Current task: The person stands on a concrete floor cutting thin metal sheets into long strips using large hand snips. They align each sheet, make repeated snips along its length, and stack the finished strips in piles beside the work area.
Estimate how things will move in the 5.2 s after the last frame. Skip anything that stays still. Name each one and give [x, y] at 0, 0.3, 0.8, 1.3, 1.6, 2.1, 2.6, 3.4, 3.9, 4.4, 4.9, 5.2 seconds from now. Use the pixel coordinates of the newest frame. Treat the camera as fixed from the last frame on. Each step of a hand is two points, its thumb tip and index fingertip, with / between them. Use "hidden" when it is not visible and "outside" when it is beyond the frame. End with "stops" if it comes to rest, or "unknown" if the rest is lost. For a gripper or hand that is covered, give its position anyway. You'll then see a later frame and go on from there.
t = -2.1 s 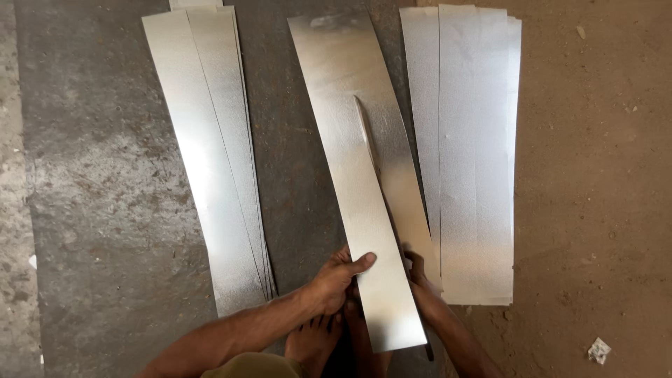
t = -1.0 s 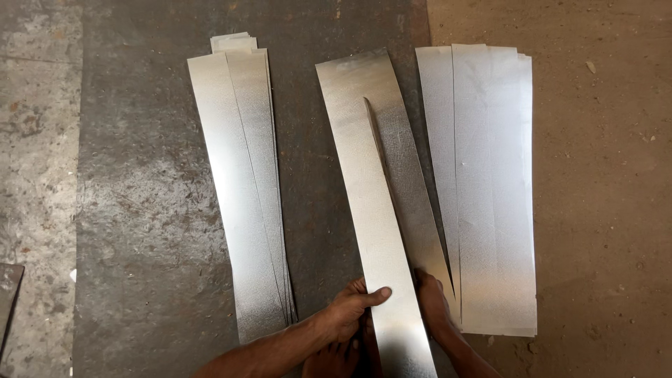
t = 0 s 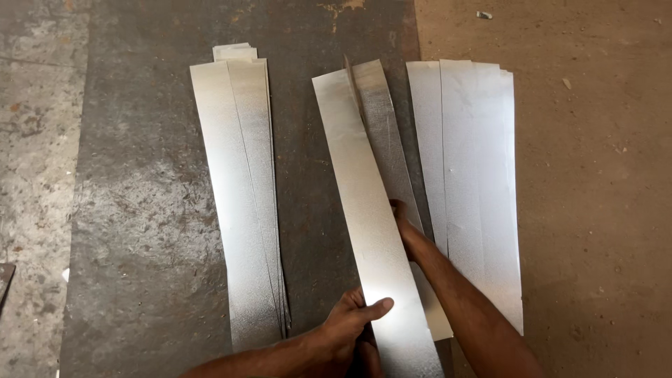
large rusty hand snips: [371, 142] [366, 146] [359, 191] [359, 191] [359, 191] [359, 191] [380, 233] [412, 299] [410, 299] stops
thin silver metal sheet: [373, 226] [356, 216] [250, 210] [236, 196] hidden hidden hidden hidden hidden hidden hidden hidden
narrow silver metal strip: hidden [398, 205] [398, 205] [309, 181] [231, 184] stops
thin silver metal sheet: [480, 200] [480, 200] [480, 200] [480, 200] [480, 200] [495, 179] [360, 165] [370, 124] [368, 135] [370, 139] [368, 137] [365, 123]
left hand: [386, 298]/[388, 298] [361, 289]/[363, 286] [256, 281]/[241, 270] [305, 271]/[289, 251] [234, 273]/[221, 264] [327, 281]/[312, 243] [357, 258]/[361, 257] [358, 183]/[357, 176] [372, 219]/[373, 215] stops
right hand: [379, 213]/[385, 224] [368, 220]/[384, 228] [397, 259]/[426, 232] [374, 241]/[384, 223] [457, 256]/[519, 231] [521, 223]/[529, 230] [450, 222]/[445, 218] [411, 343]/[423, 331] [416, 363]/[411, 360] [410, 353]/[408, 353] [408, 351]/[416, 344] [408, 349]/[410, 350]

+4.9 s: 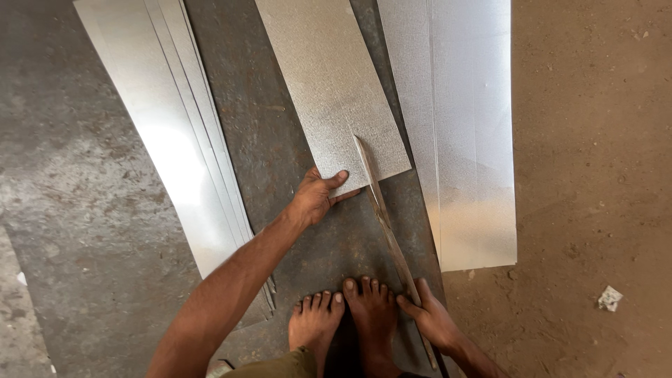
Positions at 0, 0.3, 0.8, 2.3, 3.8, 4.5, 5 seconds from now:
large rusty hand snips: [393, 244] [392, 244] [394, 250] [398, 244] [364, 178] [348, 132] [335, 97]
thin silver metal sheet: [322, 68] [316, 50] [324, 62] [328, 109] [331, 145] [329, 140] [331, 149]
left hand: [347, 173]/[346, 165] [345, 168]/[345, 164] [354, 193]/[340, 188] [366, 222]/[368, 221] [365, 246]/[367, 249] [361, 241]/[368, 241] [369, 249]/[371, 250]
right hand: [400, 295]/[408, 285] [399, 294]/[403, 291] [403, 292]/[407, 288] [410, 300]/[416, 302] [393, 281]/[402, 275] [386, 237]/[387, 236] [386, 198]/[381, 204]

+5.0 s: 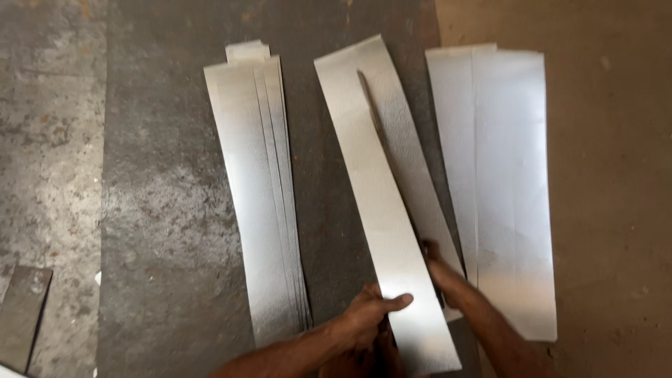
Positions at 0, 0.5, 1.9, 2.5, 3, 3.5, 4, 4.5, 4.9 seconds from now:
large rusty hand snips: [386, 158] [389, 159] [367, 172] [367, 172] [367, 172] [367, 172] [367, 172] [366, 162] [446, 318]
thin silver metal sheet: [386, 200] [384, 203] [256, 197] hidden hidden hidden hidden hidden hidden
narrow silver metal strip: hidden hidden [392, 174] [246, 195] [251, 192] stops
thin silver metal sheet: [512, 194] [512, 194] [512, 194] [512, 194] [512, 194] [492, 165] [399, 136] [402, 99] [397, 100]
left hand: [410, 297]/[411, 299] [414, 301]/[415, 303] [317, 307]/[279, 260] [255, 291]/[241, 278] [315, 296]/[306, 275] [420, 296]/[409, 252] [395, 247]/[398, 243] [397, 192]/[401, 188] [394, 180]/[394, 177]
right hand: [425, 252]/[418, 258] [414, 243]/[414, 247] [408, 222]/[409, 232] [476, 259]/[530, 235] [502, 259]/[571, 237] [518, 218]/[512, 227] [436, 283]/[439, 277] [391, 246]/[409, 223] [396, 342]/[409, 339]

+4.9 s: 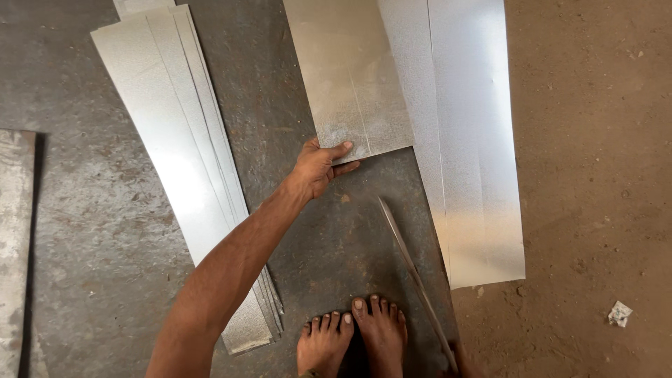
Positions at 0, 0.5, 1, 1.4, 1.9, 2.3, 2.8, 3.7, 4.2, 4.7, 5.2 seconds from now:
large rusty hand snips: [418, 281] [412, 266] [410, 267] [406, 266] [411, 259] [409, 258] [411, 264] [404, 253] [397, 224] [390, 199] [384, 193]
thin silver metal sheet: [341, 47] [351, 85] [351, 84] [347, 82] [357, 105] [352, 111] [361, 133] [365, 158] [365, 177] [367, 184] [362, 190]
left hand: [349, 144]/[349, 140] [367, 192]/[369, 183] [367, 190]/[368, 184] [365, 187]/[365, 182] [376, 219]/[376, 215] [368, 207]/[366, 200] [382, 246]/[384, 242] [377, 233]/[379, 232] [383, 257]/[386, 255] [383, 260]/[387, 260] [383, 262]/[387, 261]
right hand: [372, 309]/[386, 303] [422, 335]/[418, 331] [420, 329]/[426, 323] [413, 330]/[421, 332] [424, 326]/[428, 313] [426, 339]/[431, 345] [427, 335]/[434, 331] [423, 347]/[425, 340] [423, 318]/[427, 305] [419, 302]/[422, 284] [412, 279]/[408, 275]

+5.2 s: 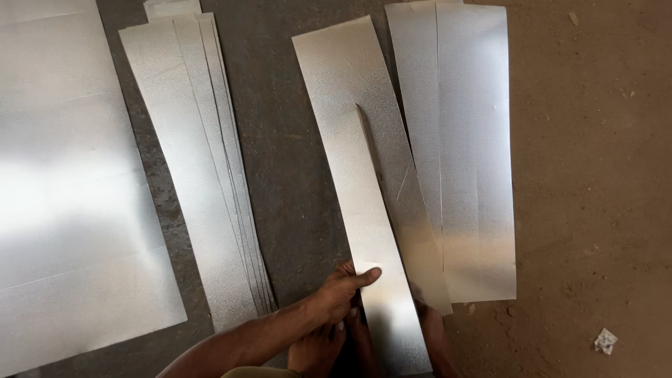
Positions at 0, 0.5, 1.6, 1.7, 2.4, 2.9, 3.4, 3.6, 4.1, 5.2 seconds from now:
large rusty hand snips: [385, 205] [372, 167] [358, 117] [354, 117] [349, 182] [349, 182] [349, 182] [349, 182] [349, 182] [387, 219]
thin silver metal sheet: [365, 200] [359, 198] [352, 208] [349, 209] [212, 195] [198, 194] [198, 194] hidden hidden hidden
narrow silver metal strip: hidden hidden hidden [392, 177] [392, 177] [392, 181] [259, 129] [198, 168] stops
thin silver metal sheet: [476, 152] [476, 152] [476, 152] [476, 152] [476, 152] [476, 152] [476, 152] [476, 152] [489, 158] [353, 71]
left hand: [379, 271]/[383, 271] [377, 269]/[380, 272] [379, 281]/[380, 286] [366, 275]/[366, 279] [237, 276]/[206, 263] [333, 305]/[325, 276] [272, 254]/[262, 241] [225, 266]/[208, 261] [314, 287]/[293, 237] [344, 160]/[344, 156]
right hand: [406, 292]/[402, 288] [405, 251]/[394, 257] [379, 192]/[379, 194] [375, 197]/[379, 201] [403, 260]/[433, 230] [399, 252]/[437, 224] [400, 220]/[426, 191] [449, 241]/[512, 209] [524, 218]/[521, 221] [395, 286]/[409, 267]

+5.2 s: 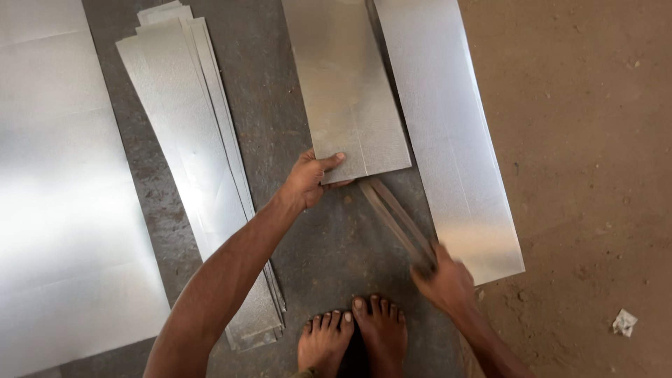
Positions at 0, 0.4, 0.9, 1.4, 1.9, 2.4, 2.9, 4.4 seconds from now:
large rusty hand snips: [386, 207] [416, 268] [410, 264] [410, 261] [410, 269] [414, 265] [411, 240] [375, 151]
thin silver metal sheet: [344, 63] [353, 78] [358, 99] [356, 97] [361, 127] [369, 151] [372, 156] [361, 163]
left hand: [341, 153]/[342, 149] [362, 178]/[358, 172] [371, 193]/[373, 188] [366, 187]/[362, 182] [380, 234]/[380, 231] [394, 279]/[393, 273] [380, 229]/[382, 231] [386, 258]/[388, 265]
right hand: [401, 276]/[415, 256] [404, 349]/[402, 333] [422, 351]/[422, 349] [421, 346]/[429, 356] [424, 345]/[434, 350] [428, 341]/[433, 336] [420, 306]/[432, 298] [403, 245]/[411, 239]

